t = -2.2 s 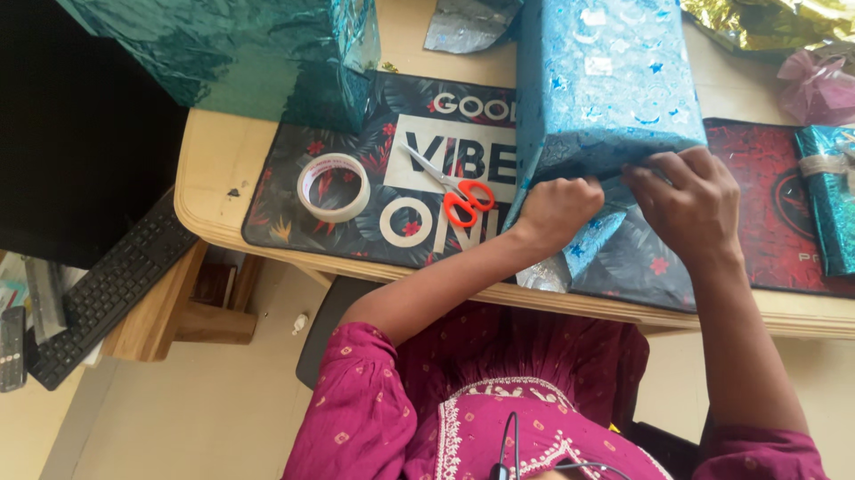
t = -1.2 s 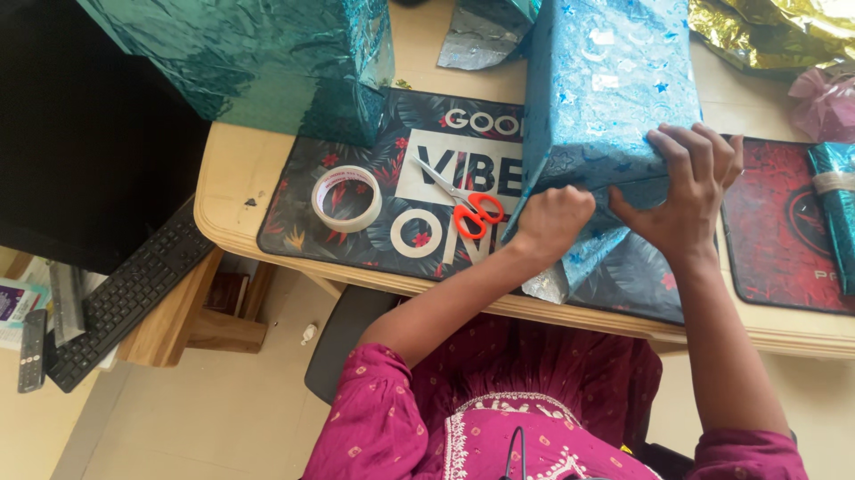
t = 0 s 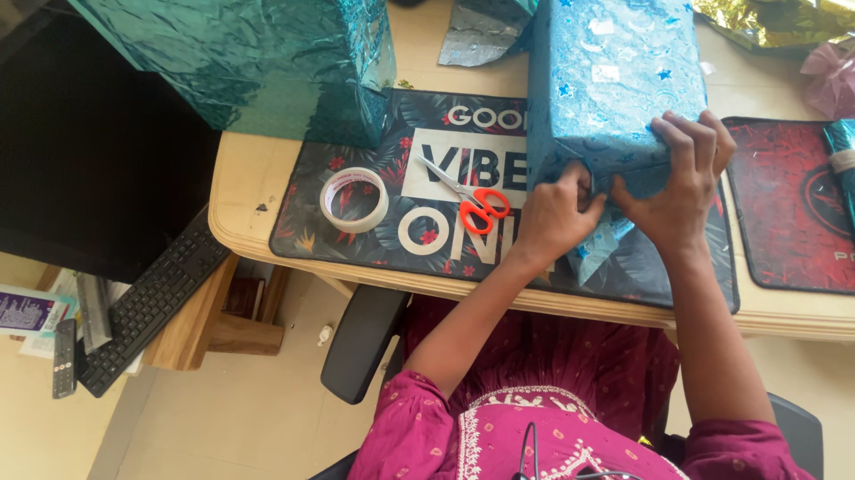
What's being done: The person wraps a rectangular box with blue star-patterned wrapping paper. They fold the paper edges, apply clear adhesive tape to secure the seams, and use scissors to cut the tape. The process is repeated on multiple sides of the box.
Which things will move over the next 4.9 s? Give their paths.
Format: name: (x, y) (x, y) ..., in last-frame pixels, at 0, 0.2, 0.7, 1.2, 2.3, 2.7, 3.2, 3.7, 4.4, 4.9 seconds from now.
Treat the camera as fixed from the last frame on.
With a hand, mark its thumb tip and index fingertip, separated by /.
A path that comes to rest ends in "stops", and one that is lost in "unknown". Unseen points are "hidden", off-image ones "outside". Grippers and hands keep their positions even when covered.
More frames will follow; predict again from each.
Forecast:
box in blue star-patterned wrapping paper: (616, 93) (613, 92) (608, 87) (609, 88) (606, 94) (601, 98) (600, 87) (602, 83) (603, 78) (595, 89)
left hand: (601, 197)/(584, 188) (601, 193)/(601, 184) (589, 185)/(604, 177) (605, 192)/(602, 178) (584, 268)/(588, 258) (607, 201)/(634, 182) (624, 146)/(667, 118) (623, 140)/(669, 110) (617, 138)/(626, 136) (529, 114)/(517, 76)
right hand: (620, 174)/(656, 129) (620, 173)/(654, 127) (604, 181)/(651, 118) (613, 181)/(652, 118) (609, 175)/(650, 122) (610, 172)/(644, 126) (628, 178)/(646, 124) (634, 175)/(660, 126) (611, 170)/(644, 139) (613, 162)/(628, 154)

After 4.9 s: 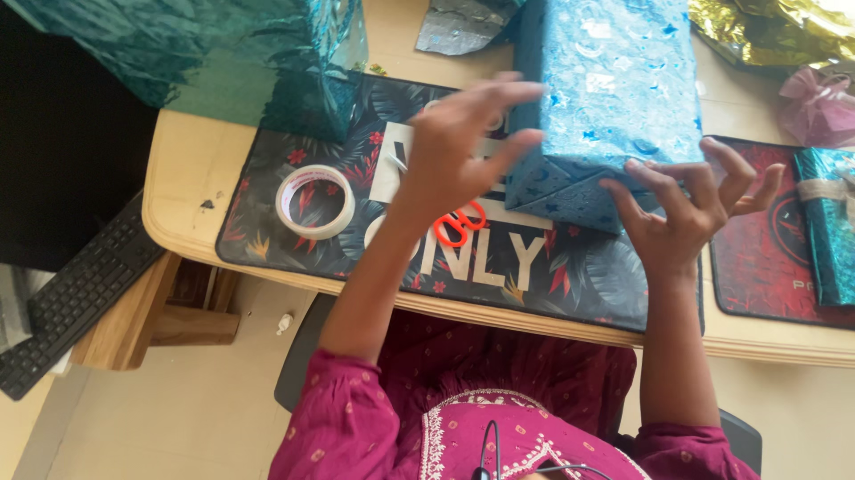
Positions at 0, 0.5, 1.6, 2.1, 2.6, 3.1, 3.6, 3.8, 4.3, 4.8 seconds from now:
box in blue star-patterned wrapping paper: (605, 104) (607, 108) (615, 99) (618, 74) (618, 84) (623, 82) (622, 83) (621, 85) stops
roll of clear tape: (315, 201) (315, 186) (582, 113) (589, 120) (765, 191) (667, 230) (637, 219) (624, 231) (628, 230) (631, 226)
left hand: (540, 135)/(533, 89) (343, 204)/(345, 174) (603, 177)/(616, 159) (607, 177)/(624, 170) (606, 183)/(634, 146) (611, 184)/(652, 194) (604, 188)/(632, 185) (615, 196)/(651, 186) (617, 203)/(643, 172) (608, 195)/(633, 183)
right hand: (613, 184)/(630, 178) (615, 181)/(627, 181) (612, 178)/(625, 174) (632, 150)/(617, 125) (849, 212)/(788, 204) (740, 231)/(673, 219) (662, 266)/(639, 209) (685, 246)/(648, 222) (673, 246)/(661, 213) (668, 261)/(691, 199)

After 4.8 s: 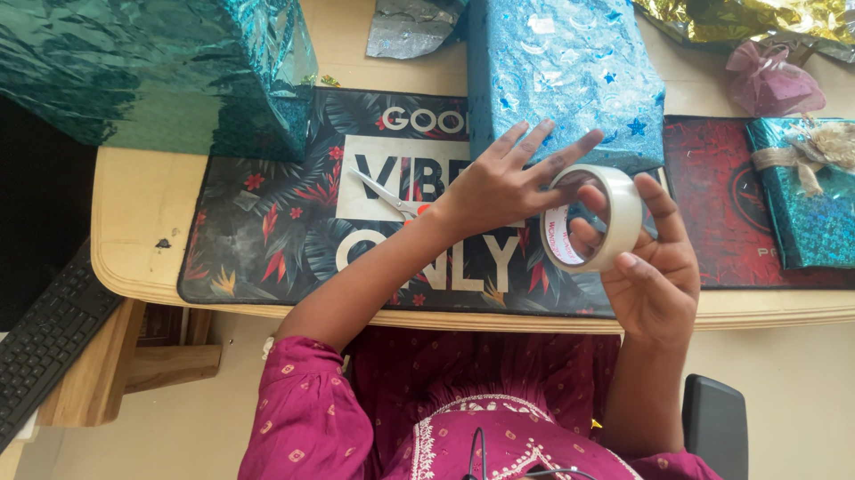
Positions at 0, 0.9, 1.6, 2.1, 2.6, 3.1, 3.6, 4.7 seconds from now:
box in blue star-patterned wrapping paper: (565, 83) (565, 91) (567, 93) (568, 94) (567, 93) (566, 92) (567, 102) (571, 124)
roll of clear tape: (592, 219) (581, 232) (583, 227) (580, 230) (554, 233) (585, 255) (614, 276) (564, 268)
left hand: (567, 189)/(589, 175) (566, 192)/(596, 181) (570, 204)/(584, 188) (568, 203)/(577, 187) (550, 200)/(552, 194) (582, 228)/(585, 216) (572, 188)/(608, 218) (569, 183)/(545, 185)
right hand: (630, 252)/(647, 185) (666, 238)/(649, 174) (632, 235)/(642, 207) (641, 218)/(641, 217) (569, 285)/(543, 234) (607, 303)/(612, 285) (604, 325)/(621, 309) (606, 284)/(578, 257)

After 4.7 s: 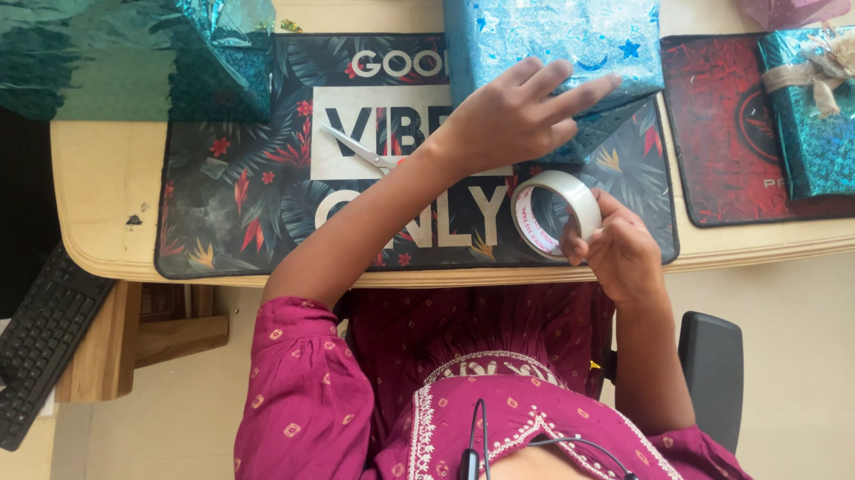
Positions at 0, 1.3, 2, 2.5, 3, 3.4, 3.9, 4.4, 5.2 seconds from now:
box in blue star-patterned wrapping paper: (554, 51) (555, 43) (557, 47) (552, 46) (554, 35) (553, 31) (544, 80) stops
roll of clear tape: (556, 216) (559, 200) (549, 194) (549, 193) (545, 194) (541, 200) (553, 229) (545, 210) (548, 217)
left hand: (556, 122)/(529, 126) (571, 112)/(581, 109) (575, 123)/(567, 111) (576, 124)/(559, 119) (570, 86)/(611, 61) (564, 98)/(571, 70) (572, 270)/(548, 227) (560, 230)/(551, 174) (574, 203)/(566, 180)
right hand: (601, 230)/(570, 203) (592, 212)/(595, 188) (591, 190)/(576, 180) (581, 188)/(590, 179) (573, 179)/(573, 165) (568, 204)/(567, 186) (590, 212)/(594, 203) (600, 188)/(597, 176) (622, 186)/(609, 170)

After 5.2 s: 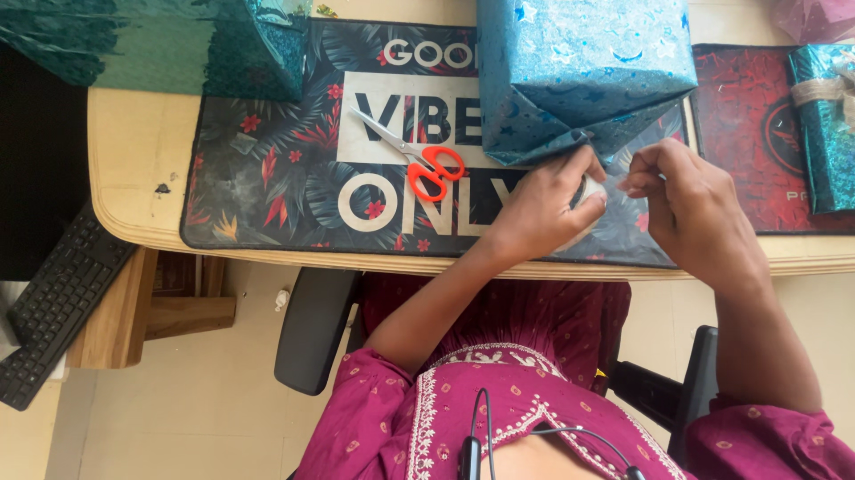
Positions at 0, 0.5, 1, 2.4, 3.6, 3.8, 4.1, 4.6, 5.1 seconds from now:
roll of clear tape: (574, 211) (572, 219) (574, 226) (567, 229) (586, 231) (587, 231) (588, 230) (592, 214) (591, 210)
orange-handled scissors: (417, 157) (417, 157) (417, 157) (421, 148) (681, 232) (683, 233) (689, 229) (735, 212) (746, 158)
cut strip of clear tape: hidden (626, 176) (632, 177) hidden (632, 175) (632, 173) (632, 169) (614, 112) (609, 99)
left hand: (602, 198)/(595, 174) (598, 227)/(600, 183) (601, 220)/(613, 184) (607, 242)/(604, 171) (622, 263)/(650, 188) (623, 263)/(652, 189) (621, 263)/(652, 184) (618, 265)/(623, 114) (629, 258)/(624, 102)
right hand: (652, 183)/(641, 165) (664, 169)/(646, 162) (656, 162)/(645, 156) (466, 179)/(476, 142) (695, 275)/(719, 225) (697, 265)/(717, 228) (705, 256)/(716, 220) (743, 234)/(772, 228) (749, 191)/(788, 186)

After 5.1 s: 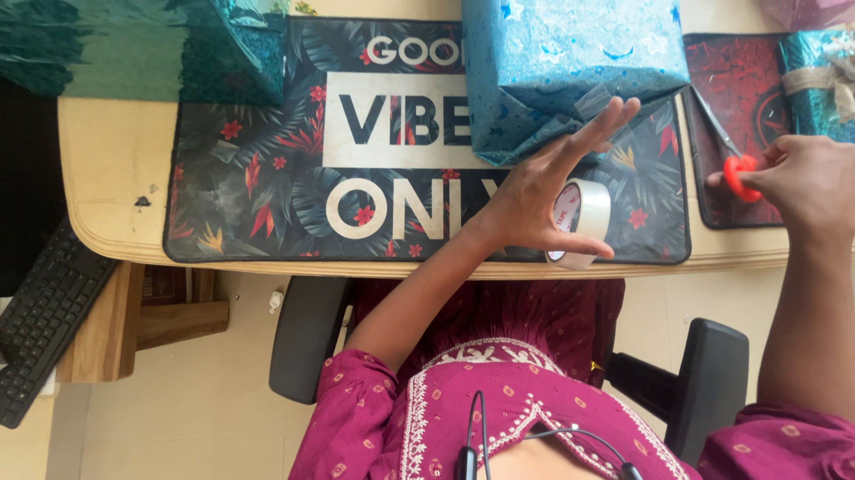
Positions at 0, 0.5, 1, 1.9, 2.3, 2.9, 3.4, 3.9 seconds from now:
box in blue star-patterned wrapping paper: (574, 69) (574, 69) (574, 69) (564, 63) (564, 58) (572, 37) (579, 26) (581, 30)
roll of clear tape: (576, 224) (576, 225) (675, 196) (683, 221) stops
cut strip of clear tape: (593, 101) (602, 108) (613, 124) (673, 124) (610, 115) (617, 116) (616, 107) (627, 95)
left hand: (616, 263)/(608, 106) (612, 264)/(581, 94) (555, 236)/(581, 86) (539, 213)/(579, 69) (487, 130)/(545, 139) (544, 89)/(571, 52) (566, 157)/(578, 57) (578, 127)/(586, 12)
right hand: (734, 183)/(772, 178) (618, 213)/(624, 196) (646, 213)/(668, 200) (719, 118)/(723, 110) (559, 126)/(624, 112) (561, 138)/(623, 107) (575, 109)/(635, 93) (579, 100)/(638, 83)

